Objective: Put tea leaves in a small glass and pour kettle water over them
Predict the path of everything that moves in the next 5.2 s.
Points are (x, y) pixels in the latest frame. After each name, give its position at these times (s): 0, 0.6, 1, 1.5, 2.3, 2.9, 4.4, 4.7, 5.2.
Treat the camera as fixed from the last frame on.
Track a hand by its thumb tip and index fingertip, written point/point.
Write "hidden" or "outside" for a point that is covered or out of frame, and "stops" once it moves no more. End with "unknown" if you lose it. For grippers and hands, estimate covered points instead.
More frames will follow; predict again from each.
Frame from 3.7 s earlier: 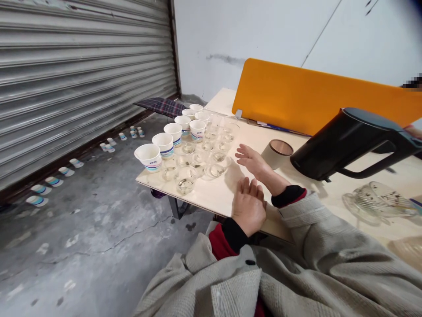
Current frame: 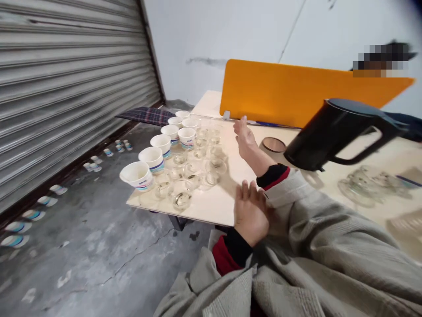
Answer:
clear plastic cup: hidden hidden outside outside outside (291, 186) (284, 188) stops
left hand: (266, 205)/(261, 190) (265, 203)/(258, 187) (261, 200)/(255, 187) (263, 200)/(255, 187) (264, 202)/(257, 187) (255, 193)/(254, 182) (262, 196)/(257, 185) stops

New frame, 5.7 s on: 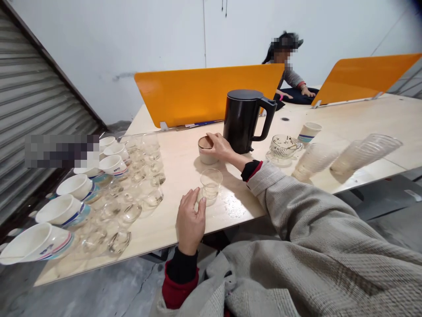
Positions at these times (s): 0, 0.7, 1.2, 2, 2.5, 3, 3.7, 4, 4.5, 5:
beige ceramic tea jar: (208, 153) (240, 199) (221, 215) (223, 208) (222, 208) (220, 208) (219, 208) (220, 209) (222, 209) (223, 215)
round wooden lid: (206, 143) (244, 186) (223, 204) (253, 175) (267, 174) (265, 174) (252, 179) stops
long golden spoon: hidden hidden hidden hidden hidden hidden hidden (282, 154) (294, 146) (281, 162)
left hand: (203, 197)/(202, 189) (205, 209)/(197, 193) (232, 220)/(211, 194) (233, 224)/(207, 196) (230, 223)/(207, 197) (228, 222)/(207, 196) (227, 220)/(204, 196) (228, 221)/(206, 196) (233, 225)/(208, 198) (232, 229)/(207, 202)
right hand: (201, 152)/(205, 135) (235, 196)/(235, 169) (215, 221)/(216, 183) (255, 177)/(250, 167) (273, 158)/(262, 169) (266, 163)/(258, 174) (277, 156)/(292, 143) (279, 146)/(288, 139) (299, 144)/(294, 145) unknown

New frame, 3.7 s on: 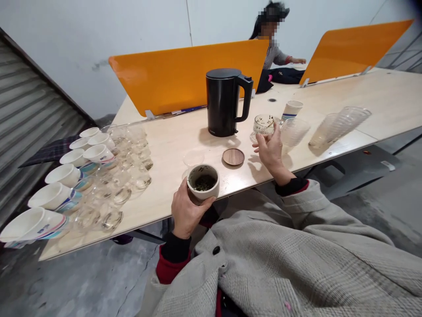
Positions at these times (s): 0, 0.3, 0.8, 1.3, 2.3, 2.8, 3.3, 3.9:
long golden spoon: hidden (263, 133) (270, 122) (255, 137) (216, 179) (214, 185) (214, 184) (220, 178)
left hand: (211, 195)/(189, 176) (212, 196)/(190, 176) (215, 198)/(191, 176) (215, 202)/(190, 180) (216, 203)/(190, 180) stops
right hand: (257, 134)/(271, 121) (258, 125)/(268, 118) (274, 119)/(269, 121) unknown

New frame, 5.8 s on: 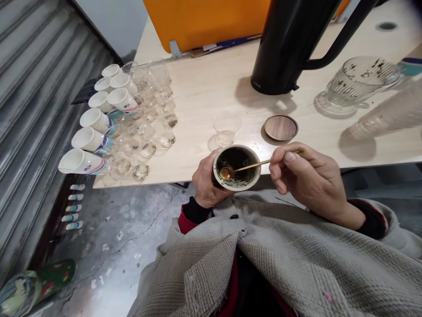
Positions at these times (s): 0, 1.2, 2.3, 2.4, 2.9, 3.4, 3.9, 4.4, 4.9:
beige ceramic tea jar: (236, 170) (232, 161) (231, 160) (231, 160) (230, 160) (230, 161) (232, 160) (233, 160) (225, 166)
round wooden lid: (281, 128) (281, 128) (281, 128) (281, 128) (281, 128) (281, 128) (280, 128) (279, 134) (221, 165)
long golden spoon: (258, 164) (257, 144) (280, 106) (305, 101) (388, 83) (352, 88) hidden hidden hidden
left hand: (245, 184)/(218, 153) (244, 178)/(216, 149) (243, 177)/(216, 148) (243, 176)/(216, 148) (239, 174)/(215, 148) (240, 174)/(215, 148) (242, 174)/(216, 148) (244, 174)/(217, 147) (241, 172)/(218, 146)
right hand: (280, 153)/(272, 163) (285, 134)/(284, 136) (318, 109)/(303, 112) (341, 105)/(325, 109) outside/(403, 96) (364, 72)/(356, 71) (286, 126)/(298, 101) (265, 142)/(272, 104) (214, 180)/(212, 141)

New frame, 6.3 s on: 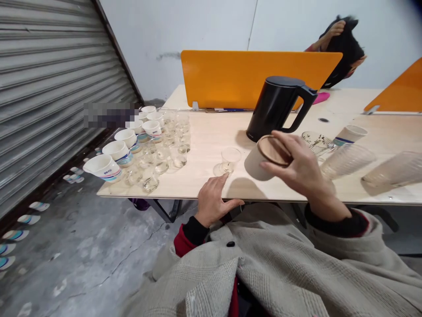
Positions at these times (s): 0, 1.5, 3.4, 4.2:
beige ceramic tea jar: (264, 161) (230, 133) stops
round wooden lid: (274, 151) (231, 123) stops
black electric kettle: (275, 107) (275, 107) (282, 123) (313, 160)
left hand: (244, 201)/(230, 174) (235, 193)/(231, 177) (226, 175)/(223, 164) (273, 194)/(257, 163)
right hand: (257, 162)/(264, 133) (260, 114)/(264, 100) (313, 114)/(318, 124) (401, 139)/(407, 158)

